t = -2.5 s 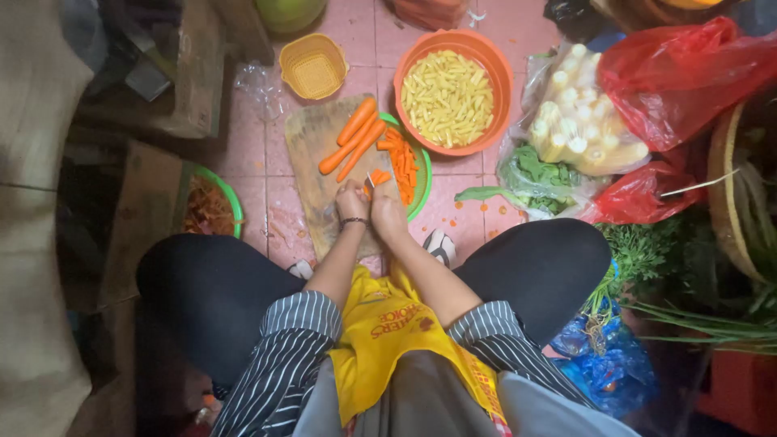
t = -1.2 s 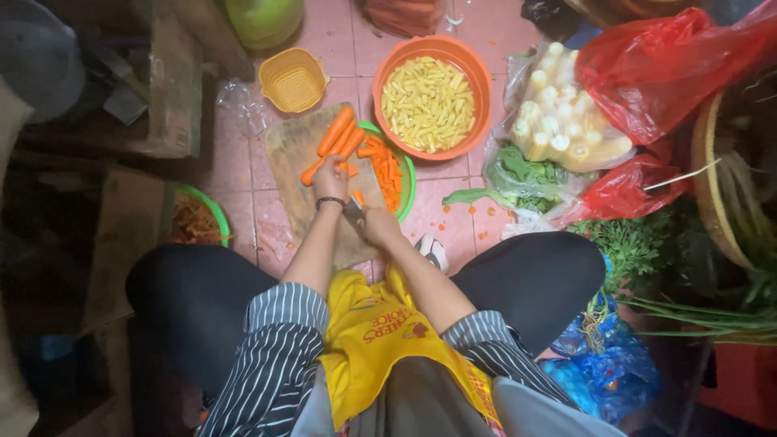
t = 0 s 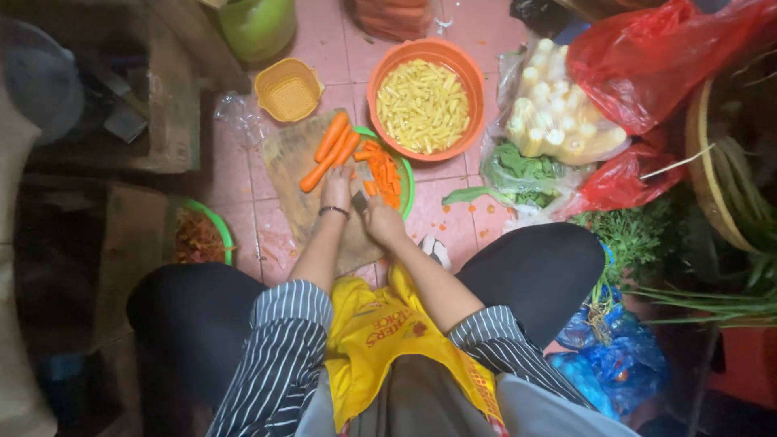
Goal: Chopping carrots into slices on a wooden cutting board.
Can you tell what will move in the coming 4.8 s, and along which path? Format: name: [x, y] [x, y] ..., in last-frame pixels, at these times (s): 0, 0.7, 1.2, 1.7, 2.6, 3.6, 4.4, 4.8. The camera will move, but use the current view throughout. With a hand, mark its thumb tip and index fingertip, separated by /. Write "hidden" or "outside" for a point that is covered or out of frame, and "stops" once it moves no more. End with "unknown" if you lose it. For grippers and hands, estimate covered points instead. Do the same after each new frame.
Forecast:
kitchen knife: [361, 204] [364, 189] [366, 194] [374, 197] [389, 201] [344, 206] [352, 203] [352, 203]
small carrot piece: hidden [359, 199] [361, 200] hidden hidden [344, 213] [352, 214] [351, 218]
left hand: [348, 176]/[351, 170] [357, 203]/[356, 195] [356, 202]/[358, 195] [347, 190]/[347, 201] [366, 180]/[368, 170] [345, 216]/[339, 212] [347, 221]/[347, 214] [342, 216]/[341, 211]
right hand: [370, 206]/[377, 205] [373, 202]/[373, 194] [371, 199]/[371, 189] [361, 197]/[366, 201] [387, 212]/[392, 210] [360, 216]/[360, 213] [359, 214]/[364, 210] [362, 215]/[366, 210]

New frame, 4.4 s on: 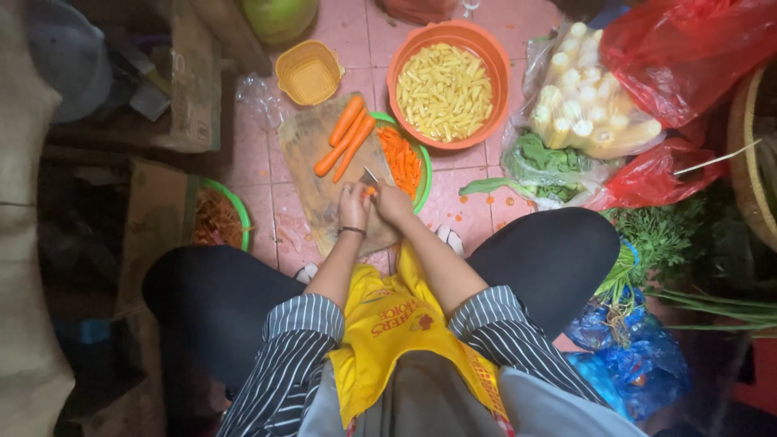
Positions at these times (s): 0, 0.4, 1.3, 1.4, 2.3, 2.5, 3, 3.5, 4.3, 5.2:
kitchen knife: [370, 180] [371, 179] [369, 180] [370, 181] [402, 162] [372, 188] [381, 167] [393, 165] [412, 162] [396, 142]
slender tapered carrot: [354, 147] [354, 147] [354, 147] [354, 147] [354, 147] [354, 147] [354, 147] [354, 147] [354, 147] [366, 176]
small carrot piece: [370, 191] [369, 195] [370, 193] [370, 193] [377, 163] [351, 155] [375, 180] hidden hidden hidden
left hand: [365, 197]/[365, 190] [361, 192]/[359, 187] [363, 189]/[361, 186] [364, 189]/[362, 187] [376, 166]/[374, 154] [353, 157]/[348, 149] [372, 181]/[369, 175] [371, 176]/[373, 175] [349, 166]/[350, 155] [386, 169]/[388, 156]
right hand: [377, 190]/[382, 187] [380, 191]/[384, 186] [382, 190]/[384, 182] [382, 190]/[383, 187] [402, 172]/[410, 175] [377, 195]/[383, 180] [391, 176]/[393, 173] [383, 176]/[386, 174] [413, 172]/[420, 168] [404, 153]/[406, 147]

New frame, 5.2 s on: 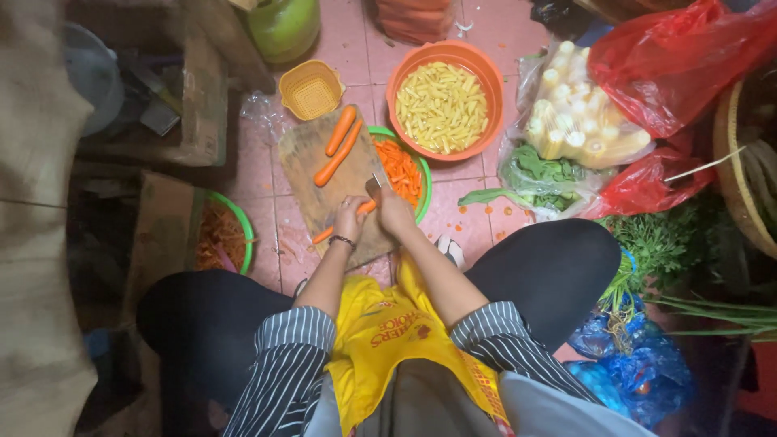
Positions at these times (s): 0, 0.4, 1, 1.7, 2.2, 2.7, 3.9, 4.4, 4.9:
kitchen knife: [374, 188] [371, 192] [387, 194] [396, 221] [354, 216] [359, 214] [349, 219] [369, 205] [367, 201]
wooden cutting board: [336, 186] [336, 186] [336, 186] [329, 218] [327, 211] stops
slender tapered carrot: [345, 221] [342, 228] [351, 228] [342, 219] [357, 227] [358, 232] [356, 227] [355, 219] [357, 201]
left hand: [365, 213]/[367, 201] [366, 217]/[368, 204] [370, 218]/[365, 201] [329, 236]/[318, 223] [349, 244]/[342, 234] [353, 250]/[344, 234] [355, 234]/[351, 226] [359, 227]/[352, 213] [359, 215]/[354, 200]
right hand: [382, 199]/[385, 193] [378, 205]/[379, 197] [392, 206]/[393, 197] [397, 240]/[395, 225] [365, 225]/[364, 219] [369, 220]/[370, 217] [360, 226]/[362, 221] [373, 210]/[380, 210] [373, 213]/[377, 209]

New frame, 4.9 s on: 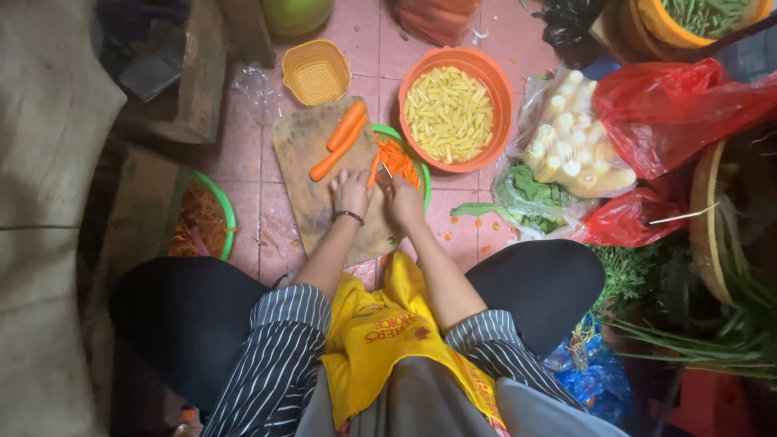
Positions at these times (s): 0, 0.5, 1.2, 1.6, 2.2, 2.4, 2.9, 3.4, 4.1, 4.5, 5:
kitchen knife: [385, 175] [391, 163] [368, 164] [382, 166] [388, 187] [393, 198] [390, 205] [383, 208] [383, 208] [405, 198] [404, 204]
short carrot chunk: hidden hidden hidden [361, 198] [372, 189] [378, 197] [376, 208] [373, 214] [379, 219] [380, 214] [381, 209]
left hand: [371, 188]/[369, 171] [361, 185]/[360, 178] [364, 183]/[366, 173] [371, 206]/[366, 191] [366, 188]/[365, 177] [381, 207]/[375, 185] [373, 210]/[375, 203] [376, 212]/[370, 211] [380, 219]/[376, 217] [366, 211]/[370, 204] [380, 209]/[383, 200]
right hand: [389, 188]/[393, 185] [390, 170]/[395, 172] [377, 172]/[377, 166] [384, 174]/[389, 170] [389, 202]/[395, 190] [393, 213]/[398, 201] [390, 222]/[395, 220] [394, 222]/[398, 217] [389, 220]/[390, 213] [405, 208]/[413, 208] [406, 213]/[414, 211]

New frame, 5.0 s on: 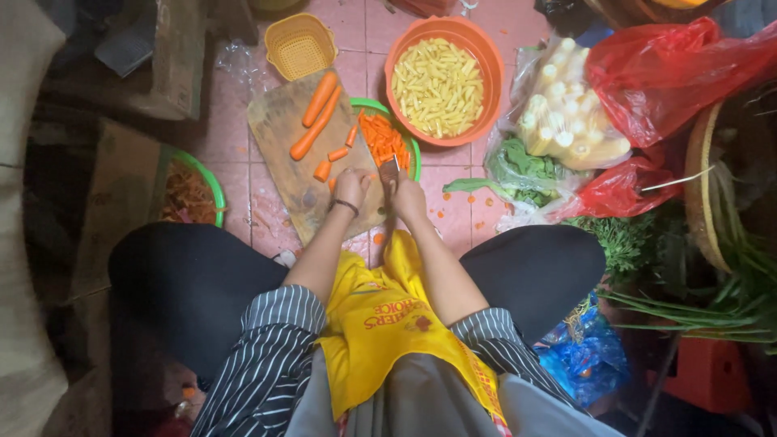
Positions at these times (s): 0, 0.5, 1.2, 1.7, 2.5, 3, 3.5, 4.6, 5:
kitchen knife: [390, 172] [380, 177] [376, 173] [374, 173] [381, 171] [371, 179] [363, 177] [374, 178] [364, 181]
short carrot chunk: [367, 180] [370, 187] [369, 184] [368, 184] [357, 185] [360, 181] hidden [352, 191] [354, 188]
left hand: [366, 179]/[368, 170] [363, 185]/[360, 178] [368, 184]/[366, 180] [369, 184]/[367, 181] [358, 189]/[352, 178] [364, 183]/[360, 178] [348, 174]/[348, 180] [345, 186]/[349, 182] [355, 193]/[352, 184]
right hand: [391, 181]/[400, 179] [382, 188]/[389, 187] [379, 182]/[378, 176] [382, 187]/[384, 182] [384, 177]/[391, 176] [374, 189]/[380, 186] [366, 188]/[374, 187] [375, 186]/[384, 185] [367, 190]/[374, 188]

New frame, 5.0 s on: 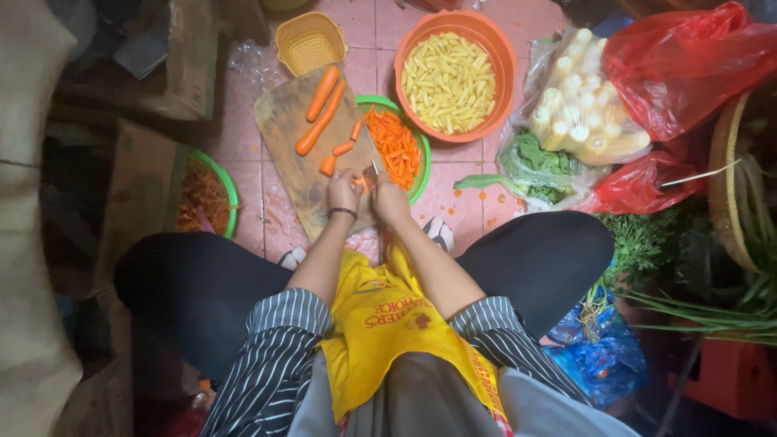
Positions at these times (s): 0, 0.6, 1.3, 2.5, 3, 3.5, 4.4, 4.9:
kitchen knife: [370, 176] [363, 172] [369, 172] [366, 221] [383, 183] [383, 181] [379, 176] [371, 169]
left hand: [363, 189]/[360, 179] [356, 184]/[353, 176] [356, 188]/[354, 184] [330, 168]/[332, 166] [356, 181]/[350, 169] [359, 187]/[359, 181] [365, 188]/[363, 185] [362, 181]/[362, 179]
right hand: [374, 185]/[381, 183] [369, 183]/[369, 178] [372, 182]/[380, 180] [382, 209]/[384, 208] [393, 192]/[392, 189] [385, 190]/[388, 189] [385, 184]/[386, 181] [380, 173]/[379, 181]

